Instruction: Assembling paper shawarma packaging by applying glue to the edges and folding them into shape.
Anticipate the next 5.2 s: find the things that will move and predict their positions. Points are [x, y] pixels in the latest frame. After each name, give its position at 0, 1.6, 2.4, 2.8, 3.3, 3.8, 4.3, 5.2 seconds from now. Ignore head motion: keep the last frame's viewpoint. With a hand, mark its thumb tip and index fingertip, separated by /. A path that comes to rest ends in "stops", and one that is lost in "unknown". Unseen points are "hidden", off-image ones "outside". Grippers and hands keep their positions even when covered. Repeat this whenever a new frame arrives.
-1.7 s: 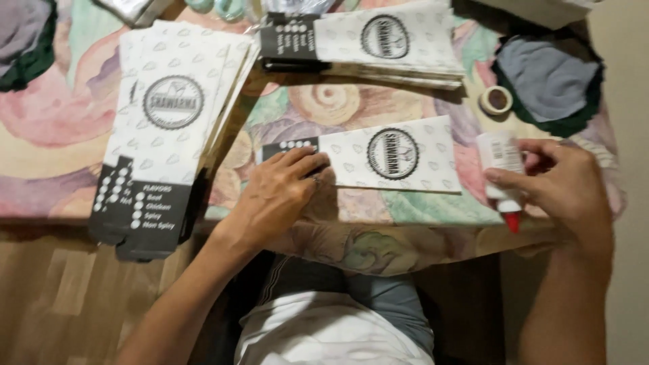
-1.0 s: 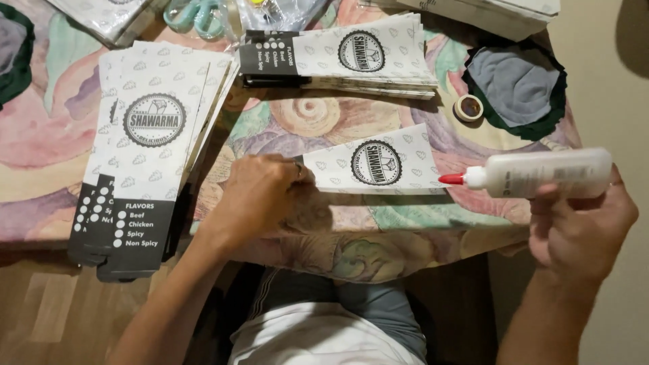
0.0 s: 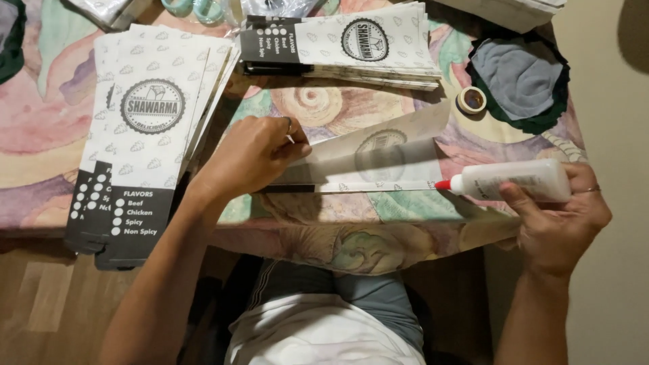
white glue bottle with red tip: [507, 181] [477, 163] [477, 163] [477, 163] [482, 170] [514, 169] [495, 179] [290, 178]
black and white shawarma wrapper: [360, 160] [353, 162] [339, 41] [348, 45] stops
black and white shawarma wrapper: [147, 139] [147, 139] [318, 169] [340, 91] [349, 163] [350, 165] [354, 157] [353, 145]
left hand: [306, 149]/[286, 159] [325, 227]/[323, 180] [243, 201]/[238, 171] [112, 148]/[112, 143] [304, 192]/[314, 177] [303, 166]/[302, 167] [294, 150]/[289, 157] [295, 143]/[296, 146]
right hand: [501, 178]/[539, 175] [345, 239]/[355, 186] [378, 82]/[369, 57] [380, 110]/[368, 114] [480, 172]/[507, 135] [508, 178]/[556, 162] [485, 182]/[526, 168] [305, 191]/[332, 161]

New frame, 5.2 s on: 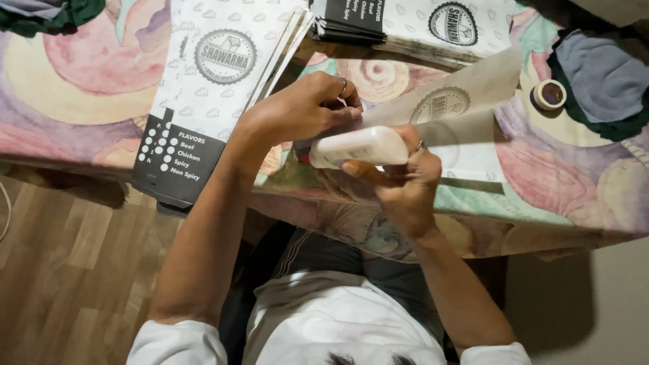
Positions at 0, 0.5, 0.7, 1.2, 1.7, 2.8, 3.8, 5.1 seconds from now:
white glue bottle with red tip: [357, 148] [546, 157] [550, 155] [550, 155] hidden [603, 161] [541, 181] [479, 144]
black and white shawarma wrapper: [421, 124] [405, 142] [406, 142] [406, 140] [418, 13] [420, 19] stops
black and white shawarma wrapper: [212, 87] [212, 87] [212, 87] [212, 87] [349, 113] [418, 138] [426, 132] [415, 142]
left hand: [359, 115]/[358, 119] [378, 197]/[380, 160] [377, 207]/[384, 160] [376, 213]/[341, 140] [285, 138]/[274, 130] [364, 168]/[373, 156] [367, 124]/[354, 127] [369, 139]/[362, 137]
right hand: [361, 166]/[395, 138] [561, 147]/[587, 129] [462, 191]/[479, 167] [452, 208]/[475, 169] [444, 58]/[439, 27] [578, 173]/[612, 155] [532, 194]/[588, 182] [491, 161]/[509, 150]

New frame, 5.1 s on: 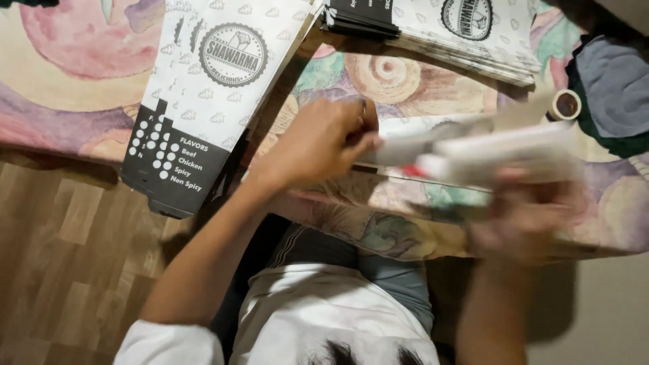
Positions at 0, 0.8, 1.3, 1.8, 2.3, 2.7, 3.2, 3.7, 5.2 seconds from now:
white glue bottle with red tip: [495, 157] [621, 162] [621, 162] [621, 162] [621, 162] [621, 162] outside outside [480, 192]
black and white shawarma wrapper: [426, 147] [431, 143] [422, 165] [441, 3] [445, 21] stops
black and white shawarma wrapper: [218, 88] [218, 88] [218, 88] [222, 67] [423, 139] [422, 148] [423, 141] [421, 144] [428, 107]
left hand: [377, 139]/[369, 136] [348, 209]/[364, 156] [386, 197]/[412, 169] [177, 84]/[138, 49] [351, 168]/[372, 144] [358, 163]/[368, 153] [378, 171]/[369, 156] [368, 157]/[365, 160] [372, 110]/[355, 114]
right hand: [501, 169]/[521, 159] [431, 223]/[467, 175] [504, 165]/[512, 166] [469, 53]/[457, 43] [471, 184]/[446, 170] [567, 184]/[603, 158] [646, 197]/outside outside [466, 199]/[522, 186]

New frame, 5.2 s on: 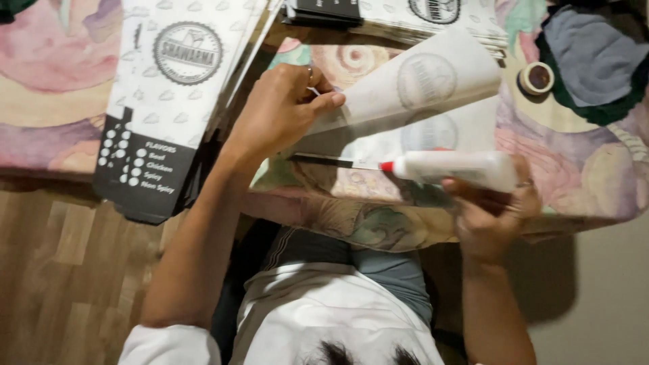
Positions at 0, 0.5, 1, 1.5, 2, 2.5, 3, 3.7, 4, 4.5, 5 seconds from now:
white glue bottle with red tip: [451, 168] [345, 147] [564, 138] [552, 144] [552, 144] [552, 144] [552, 144] [552, 144] [552, 144] [545, 146] [629, 162]
black and white shawarma wrapper: [401, 91] [401, 89] [406, 133] [404, 134] [404, 133] [410, 135] [391, 151] [182, 81] stops
black and white shawarma wrapper: [406, 142] [406, 142] [406, 142] [406, 142] [406, 142] [406, 142] [406, 142] [410, 127] stops
left hand: [343, 98]/[327, 104] [346, 99]/[332, 109] [351, 166]/[352, 154] [349, 163]/[351, 157] [336, 185]/[352, 154] [382, 206]/[379, 158] [361, 190]/[376, 173] [157, 102]/[153, 82] [341, 164]/[351, 150] [349, 155]/[353, 147] [360, 154]/[350, 143]
right hand: [448, 181]/[501, 162] [348, 164]/[381, 138] [581, 121]/[600, 117] [449, 177]/[444, 166] [444, 183]/[444, 168] [404, 200]/[427, 159] [487, 196]/[499, 171] [437, 157]/[433, 152] [441, 160]/[432, 152] [543, 159]/[594, 127] [647, 166]/outside

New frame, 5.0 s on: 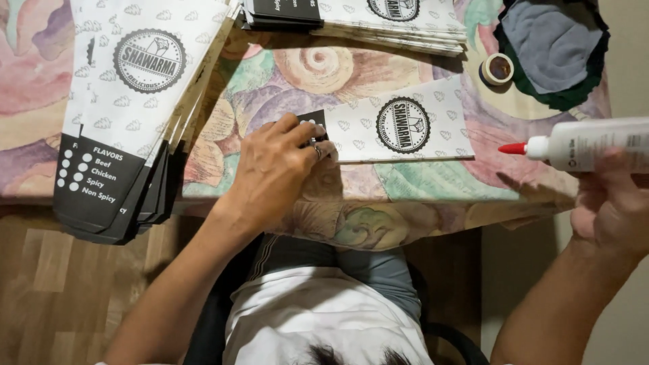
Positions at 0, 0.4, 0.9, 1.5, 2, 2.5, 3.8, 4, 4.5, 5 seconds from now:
white glue bottle with red tip: [588, 146] [507, 149] [514, 151] [341, 146] [526, 126] [507, 136] stops
black and white shawarma wrapper: [135, 93] [135, 93] [135, 93] [135, 93] [135, 93] [135, 93] [135, 93] [135, 93] [367, 160] [370, 138]
black and white shawarma wrapper: [374, 128] [378, 125] [380, 121] [382, 112] [372, 126] [375, 124] [363, 131] [366, 130] outside [363, 5]
left hand: [330, 158]/[320, 147] [302, 131]/[309, 122] [309, 112]/[297, 121] [316, 110]/[306, 117] [315, 157]/[317, 156] [314, 176]/[324, 153] [337, 154]/[325, 121] [326, 168]/[284, 127] [330, 196]/[333, 189] [90, 120]/[57, 89]
right hand: [606, 148]/[642, 134] [505, 155]/[577, 144] [505, 151]/[569, 134] [345, 165]/[391, 120] [533, 108]/[553, 103] [395, 194]/[393, 153] [378, 144]/[380, 103] [405, 122]/[418, 86] [382, 45]/[379, 24] [393, 170]/[384, 153]

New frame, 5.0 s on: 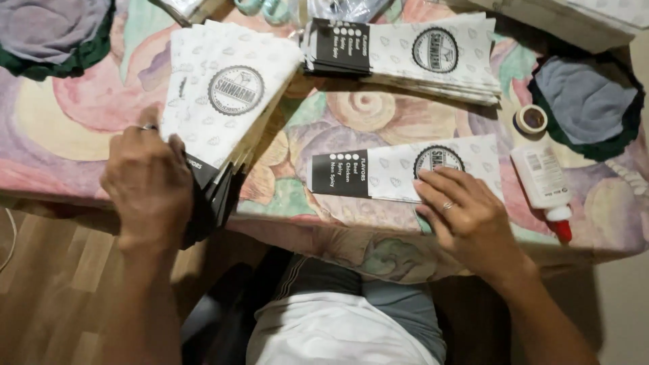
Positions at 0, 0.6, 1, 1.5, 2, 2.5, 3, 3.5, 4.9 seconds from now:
white glue bottle with red tip: [542, 182] [571, 179] [586, 213] [512, 205] [575, 215] [419, 194] [522, 165] [543, 167] [543, 167]
black and white shawarma wrapper: [411, 170] [414, 170] [412, 170] [415, 168] [419, 159] [425, 150] [413, 175] [416, 171] [419, 170]
left hand: [175, 137]/[156, 112] [354, 191]/[370, 177] [361, 189]/[361, 183] [347, 160]/[352, 155] [353, 152]/[345, 153] [354, 148]/[348, 146] [357, 180]/[360, 176] [367, 197]/[366, 193] [413, 194]/[425, 155]
right hand: [429, 201]/[421, 185] [572, 194]/[586, 194] [581, 219]/outside [499, 216]/[552, 196] [563, 215]/[613, 211] [419, 203]/[460, 188] [515, 181]/[549, 174] [513, 196]/[519, 180] [441, 204]/[449, 144]

